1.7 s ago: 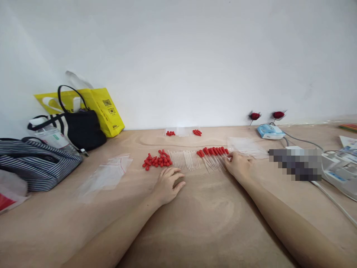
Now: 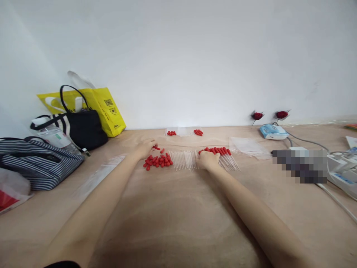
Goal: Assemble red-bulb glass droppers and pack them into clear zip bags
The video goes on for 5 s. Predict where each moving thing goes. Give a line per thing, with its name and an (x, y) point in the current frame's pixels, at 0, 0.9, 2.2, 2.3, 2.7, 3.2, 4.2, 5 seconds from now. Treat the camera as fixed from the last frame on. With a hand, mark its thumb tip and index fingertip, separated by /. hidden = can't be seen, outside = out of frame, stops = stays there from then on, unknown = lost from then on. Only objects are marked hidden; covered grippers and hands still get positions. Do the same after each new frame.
red rubber bulb: (156, 147) (185, 178) (187, 187) (187, 187) (188, 186) (208, 153) hidden hidden
clear glass dropper tube: hidden (195, 177) (194, 186) (195, 186) (194, 186) (214, 161) hidden hidden
left hand: (155, 149)/(158, 150) (187, 181)/(188, 180) (190, 188)/(190, 191) (190, 188)/(190, 191) (189, 186)/(189, 188) (182, 178)/(184, 163) (180, 176)/(181, 172) (166, 149)/(164, 152)
right hand: (199, 158)/(201, 160) (204, 179)/(200, 180) (200, 185)/(199, 189) (200, 185)/(199, 189) (199, 184)/(197, 188) (216, 160)/(214, 161) (217, 157)/(220, 156) (202, 157)/(202, 158)

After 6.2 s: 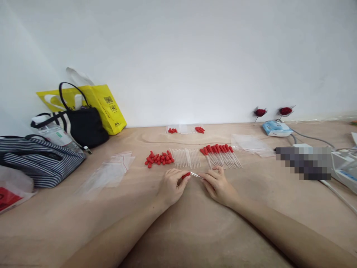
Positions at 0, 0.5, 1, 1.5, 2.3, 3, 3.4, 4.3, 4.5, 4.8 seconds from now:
red rubber bulb: (186, 176) (187, 180) (188, 185) (188, 179) hidden hidden hidden hidden hidden hidden
clear glass dropper tube: (197, 176) (196, 179) (196, 184) (194, 180) hidden hidden hidden hidden hidden hidden
left hand: (189, 177)/(190, 175) (190, 181)/(190, 183) (192, 186)/(192, 188) (189, 180)/(191, 182) (185, 179)/(188, 171) (184, 178)/(187, 174) (184, 179)/(187, 175) (150, 151)/(145, 155) (154, 150)/(148, 156) (153, 153)/(149, 155)
right hand: (205, 180)/(197, 177) (209, 180)/(198, 180) (204, 183)/(200, 185) (201, 181)/(197, 181) (218, 157)/(217, 161) (207, 161)/(213, 165) (208, 156)/(212, 161) (199, 156)/(203, 159) (200, 156)/(203, 160) (205, 157)/(208, 163)

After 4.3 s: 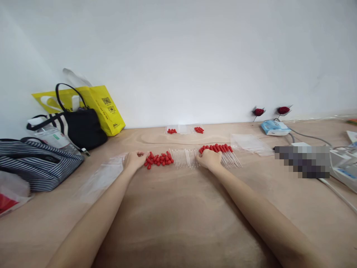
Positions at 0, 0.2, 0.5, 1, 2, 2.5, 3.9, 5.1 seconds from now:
red rubber bulb: hidden hidden hidden (182, 171) (187, 179) (190, 184) (202, 152) (201, 150)
clear glass dropper tube: hidden hidden hidden (208, 167) (195, 179) (197, 184) (206, 159) hidden
left hand: (149, 152)/(145, 156) (154, 151)/(148, 157) (152, 153)/(148, 156) (183, 171)/(183, 170) (189, 178)/(191, 182) (193, 185)/(193, 188) (181, 172)/(180, 162) (164, 162)/(162, 159)
right hand: (199, 156)/(203, 160) (200, 156)/(203, 160) (205, 157)/(208, 163) (216, 172)/(207, 168) (204, 181)/(197, 181) (202, 183)/(199, 185) (206, 158)/(205, 155) (201, 156)/(201, 158)

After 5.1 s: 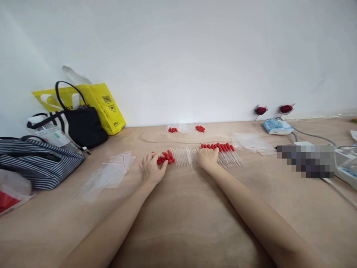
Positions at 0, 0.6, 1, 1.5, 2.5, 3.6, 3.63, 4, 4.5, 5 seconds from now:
red rubber bulb: hidden (152, 154) (151, 155) (186, 170) (186, 171) (190, 181) (190, 181) (188, 178) (199, 149) (200, 149)
clear glass dropper tube: hidden (201, 174) (201, 176) (201, 171) (195, 172) (198, 180) (198, 180) (197, 178) (203, 156) hidden
left hand: (166, 160)/(163, 158) (150, 152)/(147, 157) (152, 152)/(150, 157) (186, 171)/(188, 167) (188, 173)/(190, 171) (193, 181)/(193, 183) (192, 181)/(193, 184) (192, 179)/(192, 181) (174, 165)/(173, 158) (155, 167)/(151, 157)
right hand: (202, 155)/(202, 157) (210, 174)/(212, 175) (208, 176)/(210, 175) (210, 172)/(208, 173) (205, 177)/(196, 173) (204, 179)/(201, 182) (203, 179)/(200, 182) (201, 179)/(200, 180) (204, 157)/(203, 155) (200, 153)/(201, 155)

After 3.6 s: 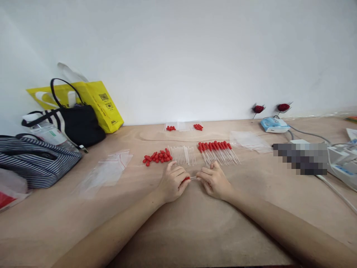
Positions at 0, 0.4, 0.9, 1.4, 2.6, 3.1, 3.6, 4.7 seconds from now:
red rubber bulb: (186, 179) (184, 176) (196, 148) stops
clear glass dropper tube: (194, 178) (193, 176) (200, 154) hidden (200, 158) stops
red rubber bulb: hidden hidden hidden (145, 162) (182, 173) (185, 172) (185, 170) (189, 180)
clear glass dropper tube: hidden hidden hidden hidden (211, 162) (197, 172) (195, 172) (197, 180)
left hand: (189, 179)/(189, 181) (189, 177)/(188, 178) (171, 163)/(170, 156) (152, 165)/(148, 156) (179, 174)/(178, 173) (187, 173)/(189, 173) (188, 172)/(190, 171) (194, 181)/(194, 183)
right hand: (200, 177)/(197, 180) (198, 177)/(196, 177) (201, 155)/(200, 153) (197, 151)/(198, 153) (215, 167)/(208, 161) (205, 175)/(201, 175) (201, 178)/(196, 177) (200, 180)/(199, 183)

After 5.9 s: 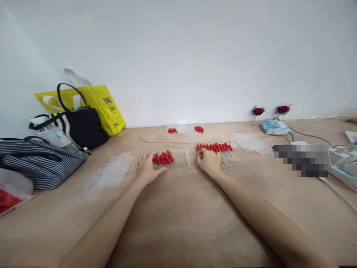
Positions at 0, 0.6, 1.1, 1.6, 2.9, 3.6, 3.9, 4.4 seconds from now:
red rubber bulb: hidden (145, 160) (143, 160) hidden (186, 175) (190, 181) (188, 178) (194, 151)
clear glass dropper tube: hidden hidden (204, 158) (207, 166) (195, 176) (197, 180) (198, 178) (199, 158)
left hand: (165, 167)/(158, 154) (152, 164)/(149, 157) (151, 160)/(150, 162) (144, 157)/(147, 160) (189, 174)/(190, 178) (194, 181)/(194, 183) (191, 179)/(191, 180) (173, 166)/(171, 154)
right hand: (201, 156)/(200, 155) (197, 157)/(197, 157) (207, 162)/(206, 164) (216, 170)/(208, 169) (202, 180)/(197, 181) (202, 180)/(200, 183) (203, 178)/(202, 179) (201, 162)/(200, 161)

